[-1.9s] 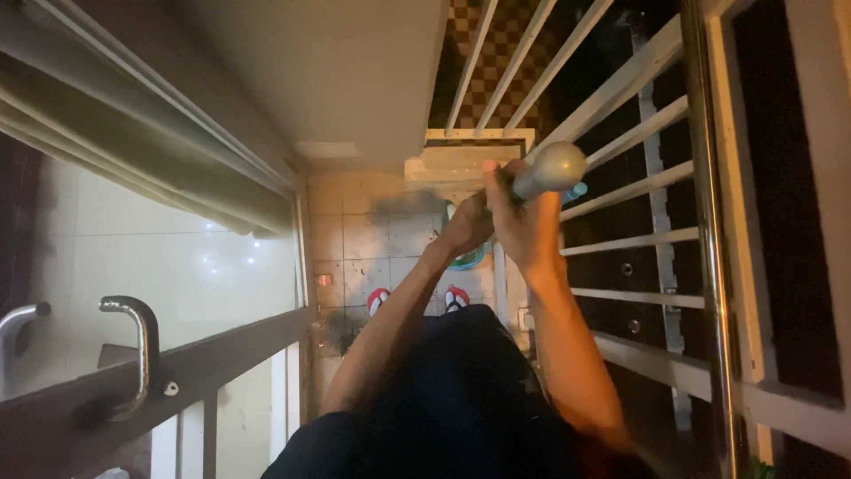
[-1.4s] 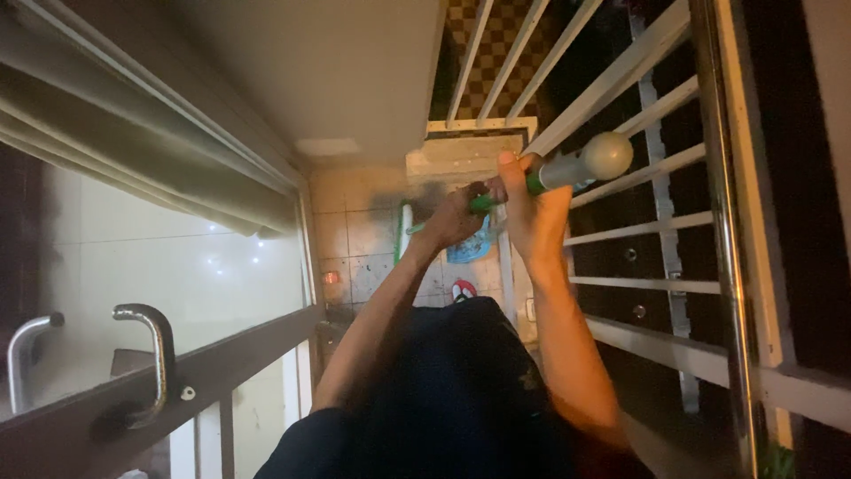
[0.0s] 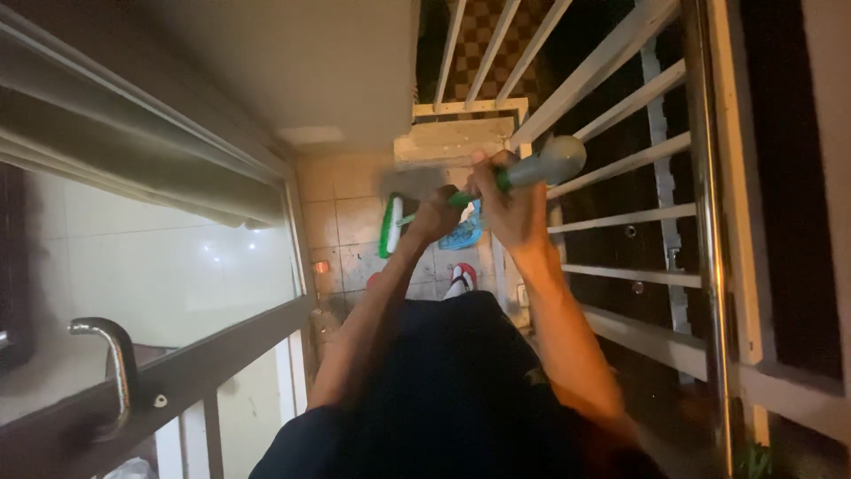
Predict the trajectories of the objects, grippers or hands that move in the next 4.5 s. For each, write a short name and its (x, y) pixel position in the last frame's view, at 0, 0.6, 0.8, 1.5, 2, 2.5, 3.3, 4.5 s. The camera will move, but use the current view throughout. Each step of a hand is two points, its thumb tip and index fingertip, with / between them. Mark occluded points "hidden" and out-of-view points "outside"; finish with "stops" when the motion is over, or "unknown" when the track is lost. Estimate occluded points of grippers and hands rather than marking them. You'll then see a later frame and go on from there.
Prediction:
green long-handled broom: (461, 198) (506, 189) (511, 184) (489, 184) (455, 182) (455, 181) (496, 180) (462, 167)
left hand: (465, 199)/(459, 199) (504, 200)/(507, 196) (503, 201)/(502, 203) (492, 201)/(490, 192) (462, 192)/(461, 168) (460, 193)/(460, 174) (494, 189)/(482, 173) (468, 193)/(476, 178)
right hand: (476, 158)/(479, 183) (507, 153)/(508, 182) (502, 153)/(506, 179) (477, 157)/(485, 170) (453, 171)/(456, 164) (454, 173)/(456, 166) (503, 168)/(510, 160) (440, 184)/(447, 160)

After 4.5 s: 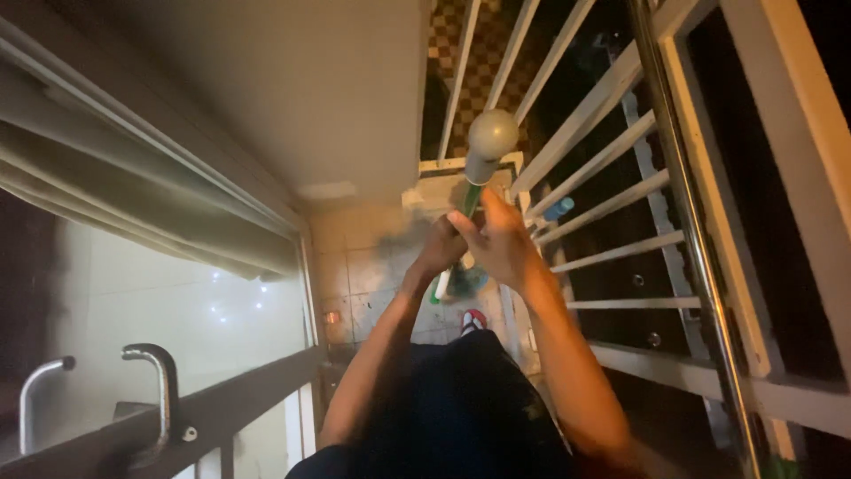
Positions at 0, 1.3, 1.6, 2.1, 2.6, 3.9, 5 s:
green long-handled broom: (469, 206) (400, 160) (395, 148) (380, 121) (360, 89) (357, 69) (405, 101)
left hand: (476, 232)/(482, 219) (403, 196)/(404, 187) (392, 179)/(391, 183) (382, 153)/(385, 151) (367, 135)/(374, 129) (373, 99)/(354, 81) (509, 230)/(515, 215)
right hand: (453, 217)/(458, 198) (389, 177)/(400, 167) (389, 162)/(402, 139) (375, 131)/(385, 119) (355, 88)/(361, 78) (371, 97)/(387, 78) (545, 227)/(566, 225)

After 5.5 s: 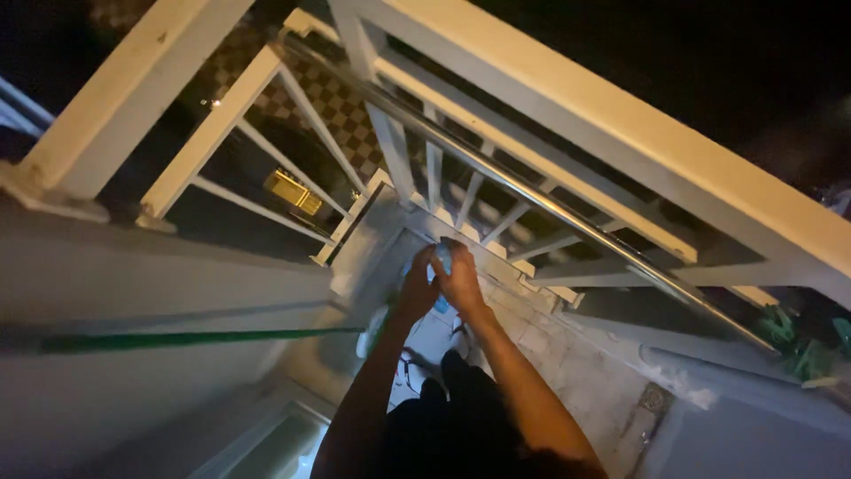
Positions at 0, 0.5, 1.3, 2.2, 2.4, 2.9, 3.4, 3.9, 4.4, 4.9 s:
blue long-handled dustpan: (440, 270) (442, 267) (462, 290) (482, 362) (493, 389) (540, 450) outside outside outside outside
left hand: (437, 273)/(433, 247) (442, 264)/(437, 245) (464, 271)/(467, 252) (502, 322)/(511, 310) (517, 348)/(528, 335) (554, 420)/(576, 406) (564, 452)/(572, 454) outside outside outside
right hand: (433, 258)/(444, 238) (438, 259)/(446, 243) (463, 268)/(466, 255) (506, 328)/(520, 317) (524, 356)/(536, 352) (570, 437)/(583, 432) outside outside outside outside

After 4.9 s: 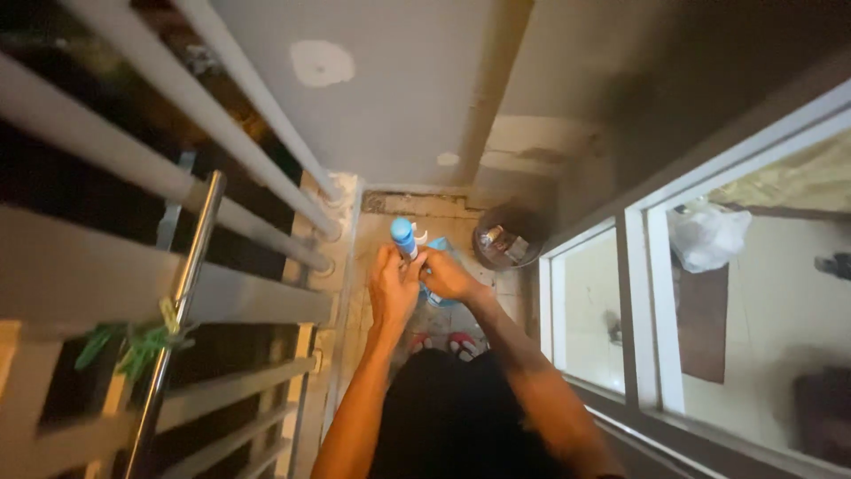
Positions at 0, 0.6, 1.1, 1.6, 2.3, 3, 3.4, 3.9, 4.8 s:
blue long-handled dustpan: (423, 263) (455, 254) (499, 237) (545, 224) (563, 211) (568, 212) (564, 216) (557, 223) (558, 231)
left hand: (423, 255)/(410, 250) (465, 238)/(448, 218) (519, 217)/(510, 194) (574, 194)/(573, 167) (596, 177)/(597, 154) (596, 183)/(618, 166) (570, 212)/(604, 199) (565, 260)/(584, 254) (549, 279)/(581, 270)
right hand: (415, 271)/(404, 261) (442, 254)/(450, 255) (494, 238)/(494, 234) (531, 215)/(530, 215) (556, 197)/(555, 189) (575, 193)/(569, 184) (558, 215)/(562, 200) (545, 232)/(541, 223) (545, 239)/(538, 227)

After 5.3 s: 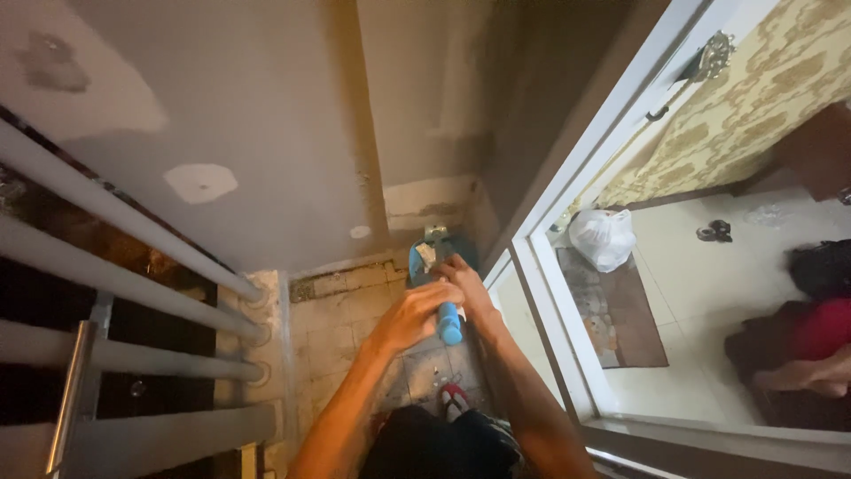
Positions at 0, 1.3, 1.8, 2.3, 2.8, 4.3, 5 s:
left hand: (439, 315)/(458, 299) (441, 312)/(454, 298) (442, 348)/(454, 331) (441, 343)/(448, 329) (444, 342)/(454, 325) (451, 338)/(457, 323) (445, 333)/(454, 317)

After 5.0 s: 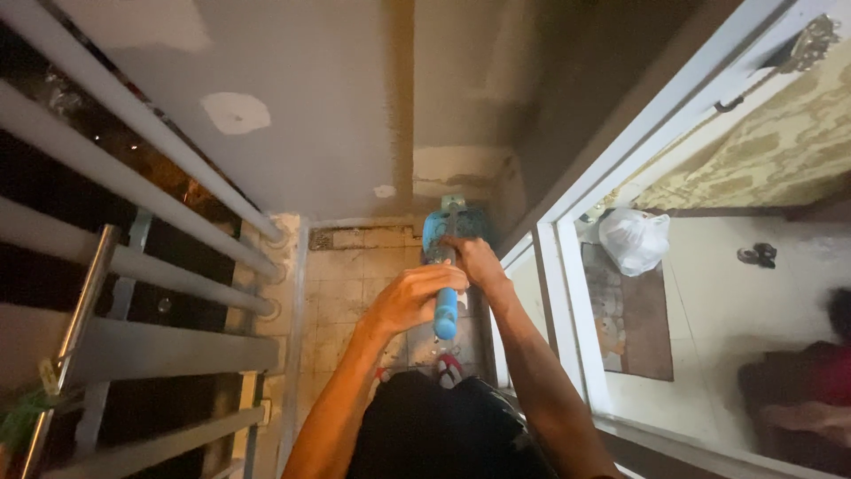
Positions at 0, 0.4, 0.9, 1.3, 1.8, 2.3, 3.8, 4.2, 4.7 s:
blue long-handled dustpan: (451, 253) (430, 253) (392, 271) (353, 289) (324, 308) (301, 323) (264, 378) (265, 452) outside
left hand: (450, 301)/(462, 287) (433, 291)/(441, 272) (389, 291)/(390, 269) (332, 298)/(331, 270) (285, 316)/(279, 289) (249, 342)/(243, 306) (233, 379)/(196, 377) (225, 470)/outside outside
right hand: (446, 260)/(440, 240) (426, 253)/(423, 240) (390, 273)/(384, 260) (359, 282)/(353, 277) (339, 301)/(327, 284) (317, 310)/(305, 294) (296, 322)/(280, 332) (285, 381)/(271, 395) (298, 452)/(289, 469)

